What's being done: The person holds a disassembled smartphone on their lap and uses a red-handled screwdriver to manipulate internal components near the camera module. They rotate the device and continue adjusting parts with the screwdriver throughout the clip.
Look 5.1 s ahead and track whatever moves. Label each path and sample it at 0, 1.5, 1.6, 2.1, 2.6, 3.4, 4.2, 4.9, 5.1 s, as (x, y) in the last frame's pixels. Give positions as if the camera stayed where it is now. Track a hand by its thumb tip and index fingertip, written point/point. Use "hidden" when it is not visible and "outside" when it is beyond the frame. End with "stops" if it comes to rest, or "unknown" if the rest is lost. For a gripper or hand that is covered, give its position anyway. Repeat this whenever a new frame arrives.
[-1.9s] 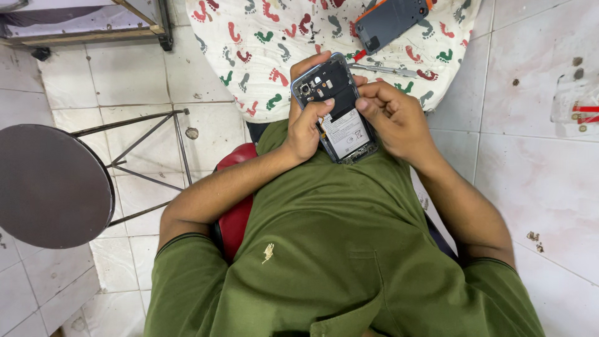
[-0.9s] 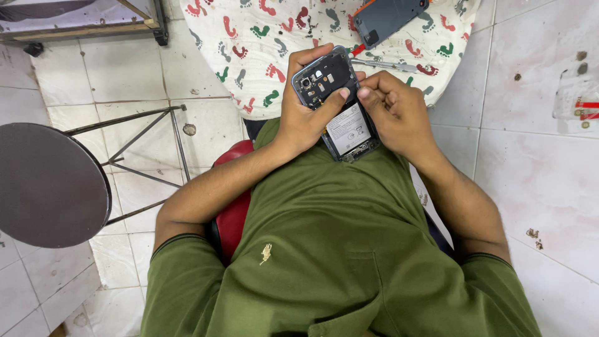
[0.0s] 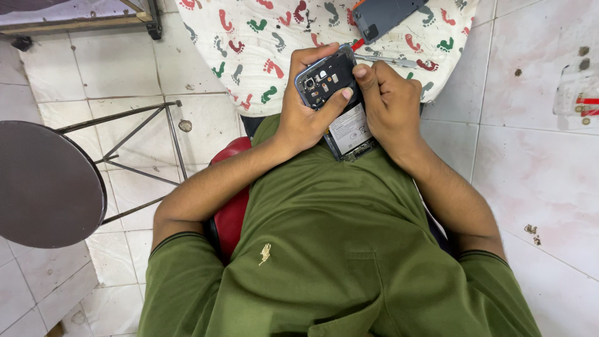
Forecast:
disassembled smartphone: (337, 102) (335, 103) (337, 102) (338, 105) (344, 110) (341, 109) (342, 114) stops
left hand: (347, 92)/(329, 49) (345, 92)/(330, 50) (348, 92)/(331, 52) (349, 96)/(336, 51) (357, 101)/(346, 60) (356, 97)/(353, 41) (353, 101)/(341, 59) (354, 102)/(342, 60) (357, 103)/(343, 64)
right hand: (359, 67)/(370, 91) (364, 76)/(363, 90) (362, 75)/(363, 91) (355, 72)/(367, 64) (362, 47)/(360, 57) (381, 62)/(371, 47) (371, 63)/(361, 55) (373, 54)/(363, 59) (373, 46)/(367, 65)

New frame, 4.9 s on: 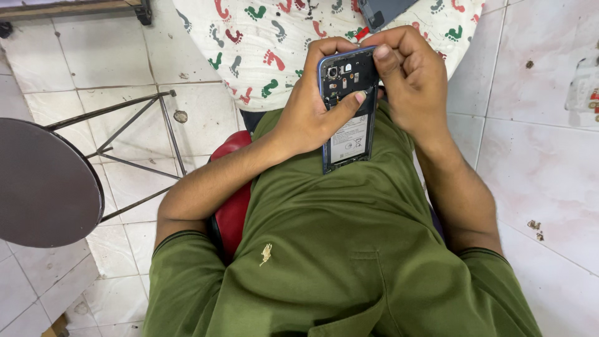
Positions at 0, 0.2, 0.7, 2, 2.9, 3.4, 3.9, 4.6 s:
disassembled smartphone: (348, 109) (349, 111) (350, 110) (350, 110) (337, 104) (317, 124) (318, 133) (319, 136)
left hand: (360, 96)/(349, 50) (363, 96)/(349, 55) (360, 97)/(349, 53) (366, 94)/(364, 52) (354, 83)/(358, 52) (350, 114)/(360, 89) (347, 132)/(356, 89) (353, 133)/(349, 97)
right hand: (381, 45)/(370, 50) (382, 35)/(373, 55) (381, 37)/(367, 51) (369, 50)/(397, 48) (469, 49)/(441, 51) (369, 100)/(357, 72) (377, 109)/(365, 89) (359, 91)/(360, 97)

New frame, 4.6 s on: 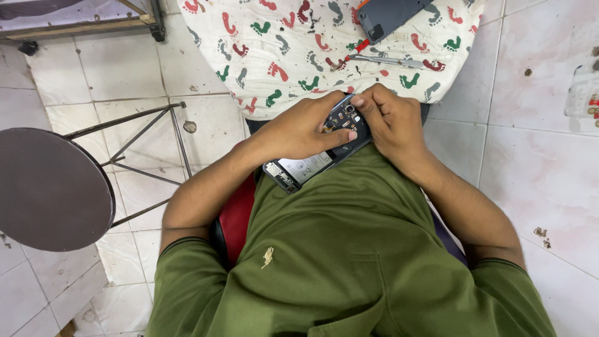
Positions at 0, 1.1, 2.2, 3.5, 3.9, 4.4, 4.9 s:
disassembled smartphone: (318, 142) (320, 142) (323, 141) (329, 136) (319, 110) stops
left hand: (351, 138)/(347, 104) (352, 137)/(347, 108) (353, 139)/(350, 107) (318, 143)/(326, 116) (309, 96)/(308, 55) (332, 86)/(323, 65) (322, 88)/(314, 66)
right hand: (356, 98)/(358, 103) (366, 115)/(352, 94) (361, 104)/(357, 97) (377, 108)/(367, 103) (373, 115)/(367, 111) (358, 122)/(374, 130) (361, 125)/(361, 123)

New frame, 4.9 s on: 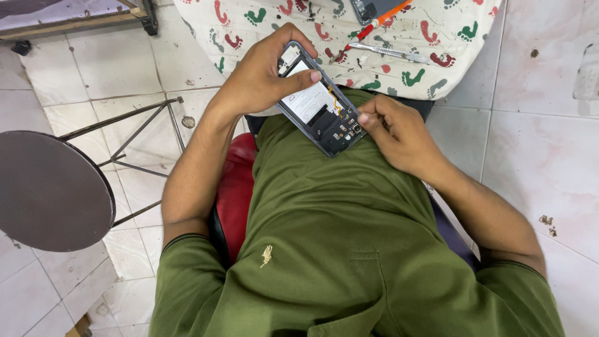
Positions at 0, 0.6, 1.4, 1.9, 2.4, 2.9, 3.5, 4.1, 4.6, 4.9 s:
disassembled smartphone: (318, 100) (323, 101) (323, 104) (329, 105) (332, 105) (330, 104) (332, 103) (331, 101) (334, 107) (336, 107)
left hand: (319, 78)/(310, 55) (326, 82)/(317, 56) (322, 72)/(319, 55) (328, 73)/(323, 58) (324, 66)/(335, 62) (325, 59)/(330, 59) (326, 59)/(325, 60) (321, 47)/(338, 24) (333, 58)/outside (338, 69)/(351, 5)
right hand: (361, 117)/(360, 114) (355, 106)/(354, 106) (345, 91)/(353, 100) (355, 104)/(347, 93) (343, 82)/(351, 92) (346, 84)/(347, 84) (347, 87)/(342, 78) (350, 87)/(341, 71) (342, 66)/(343, 67) (355, 80)/(348, 66)

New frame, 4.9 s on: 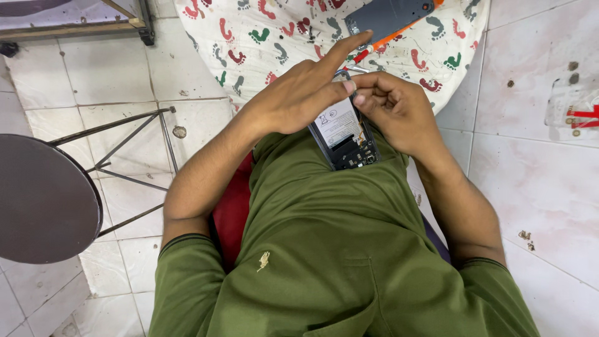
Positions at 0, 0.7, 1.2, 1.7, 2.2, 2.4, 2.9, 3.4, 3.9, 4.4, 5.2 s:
disassembled smartphone: (341, 122) (346, 122) (350, 122) (352, 125) (348, 126) (360, 135) (367, 111) (363, 124) (360, 125) (359, 124) (320, 146)
left hand: (347, 86)/(358, 31) (367, 93)/(373, 28) (356, 84)/(369, 30) (365, 111)/(379, 51) (352, 97)/(361, 43) (362, 109)/(388, 37) (366, 92)/(357, 82) (364, 116)/(350, 95) (362, 115)/(348, 95) (360, 111)/(350, 93) (344, 134)/(343, 115)
right hand: (359, 97)/(352, 85) (363, 91)/(360, 79) (367, 102)/(359, 77) (365, 82)/(362, 90) (363, 92)/(362, 95) (366, 77)/(371, 97) (396, 89)/(395, 48) (398, 63)/(390, 75) (391, 65)/(381, 70) (387, 77)/(377, 67) (372, 114)/(366, 113)

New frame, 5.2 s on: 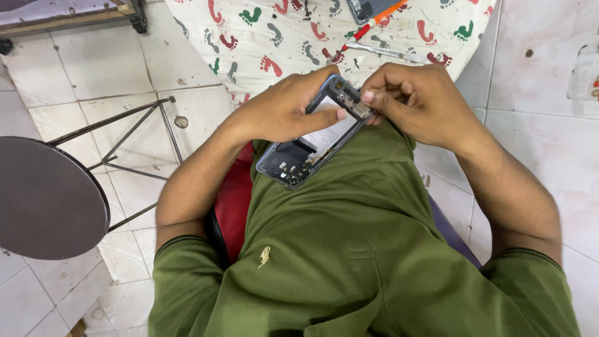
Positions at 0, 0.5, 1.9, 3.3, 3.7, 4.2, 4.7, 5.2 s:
disassembled smartphone: (314, 131) (311, 136) (311, 135) (322, 50) (329, 28) (325, 75) (280, 53) (289, 59)
red-handled screwdriver: (361, 32) (361, 32) (361, 32) (361, 32) (361, 32) (361, 32) (372, 31) (384, 31)
left hand: (339, 117)/(338, 97) (345, 123)/(350, 84) (340, 121)/(330, 101) (283, 27)/(293, 8) (216, 30)/(297, 8) (278, 21)/(362, 43) (220, 8)/(312, 15) (227, 15)/(320, 19)
right hand: (369, 94)/(363, 92) (364, 109)/(355, 102) (363, 114)/(351, 103) (352, 122)/(348, 62) (385, 78)/(389, 26) outside (364, 44)/(345, 34) (368, 29)/(374, 17)

